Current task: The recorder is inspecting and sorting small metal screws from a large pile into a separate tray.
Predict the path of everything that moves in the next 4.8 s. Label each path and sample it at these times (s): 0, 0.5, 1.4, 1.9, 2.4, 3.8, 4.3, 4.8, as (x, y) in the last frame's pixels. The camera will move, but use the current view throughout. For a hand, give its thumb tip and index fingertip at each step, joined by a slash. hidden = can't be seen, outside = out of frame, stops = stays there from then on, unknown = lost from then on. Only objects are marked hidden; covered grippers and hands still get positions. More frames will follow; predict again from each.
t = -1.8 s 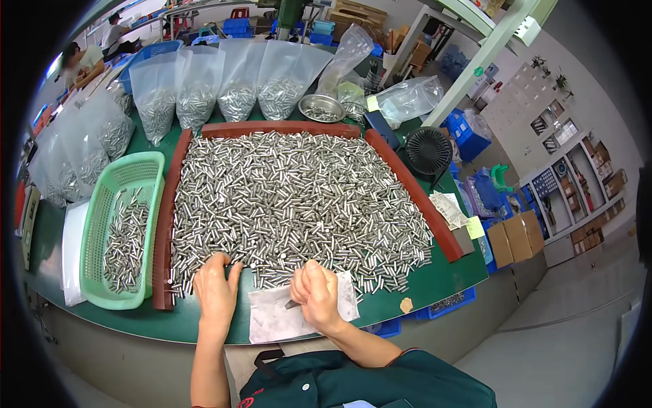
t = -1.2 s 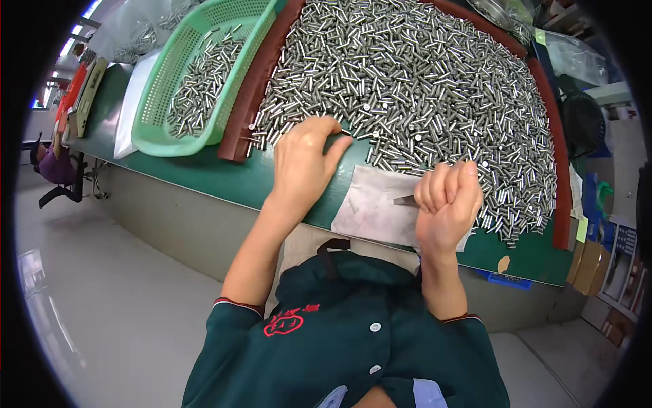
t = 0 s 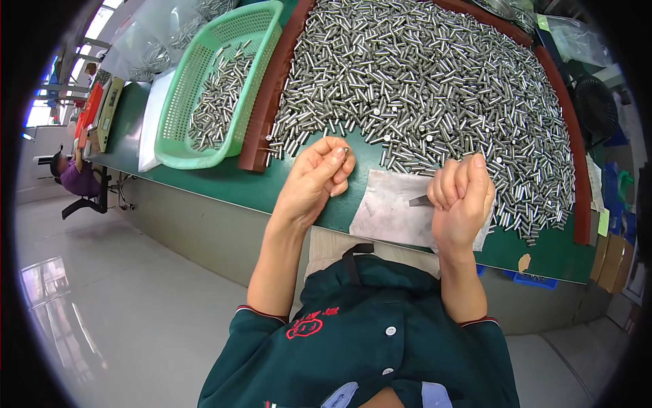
left hand: (340, 147)/(347, 151) (332, 144)/(343, 147) (346, 133)/(330, 132) (337, 143)/(344, 138) (335, 141)/(348, 136) (312, 137)/(321, 129) (326, 137)/(330, 127) (331, 139)/(328, 136)

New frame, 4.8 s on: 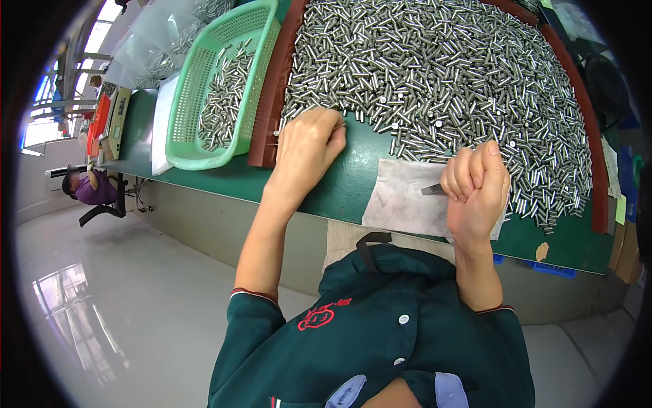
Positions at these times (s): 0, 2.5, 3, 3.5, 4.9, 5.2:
small steel pin: hidden hidden (345, 137) (349, 137) (412, 193) (411, 192)
left hand: (338, 132)/(334, 129) (344, 114)/(338, 106) (335, 137)/(334, 138) (343, 139)/(354, 130) (405, 196)/(396, 194) (404, 195)/(395, 194)

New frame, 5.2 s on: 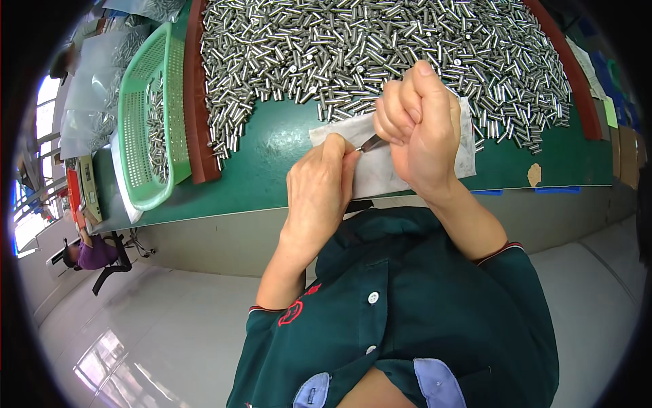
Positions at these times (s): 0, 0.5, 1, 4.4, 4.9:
small steel pin: (359, 150) (360, 148) (301, 139) hidden hidden
left hand: (352, 155)/(341, 158) (353, 154)/(343, 157) (291, 136)/(302, 138) (262, 130)/(255, 129) (267, 132)/(278, 126)
right hand: (420, 65)/(419, 117) (404, 78)/(400, 130) (409, 81)/(411, 129) (417, 71)/(416, 120) (417, 70)/(418, 119)

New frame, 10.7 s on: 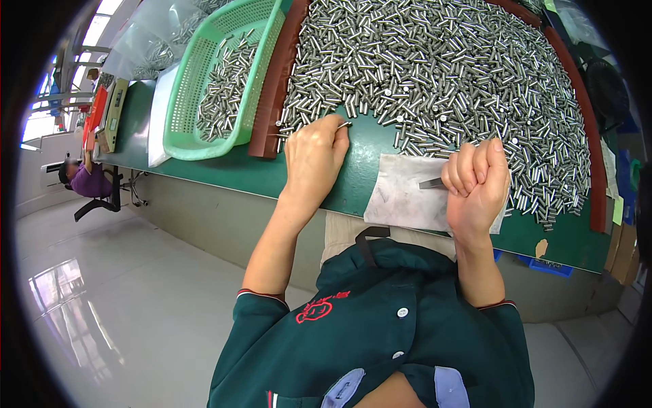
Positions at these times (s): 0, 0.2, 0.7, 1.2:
small steel pin: (344, 125) (353, 124) (360, 131) (361, 132)
left hand: (340, 133)/(336, 127) (351, 131)/(353, 133) (353, 130)/(366, 131) (350, 130)/(367, 132)

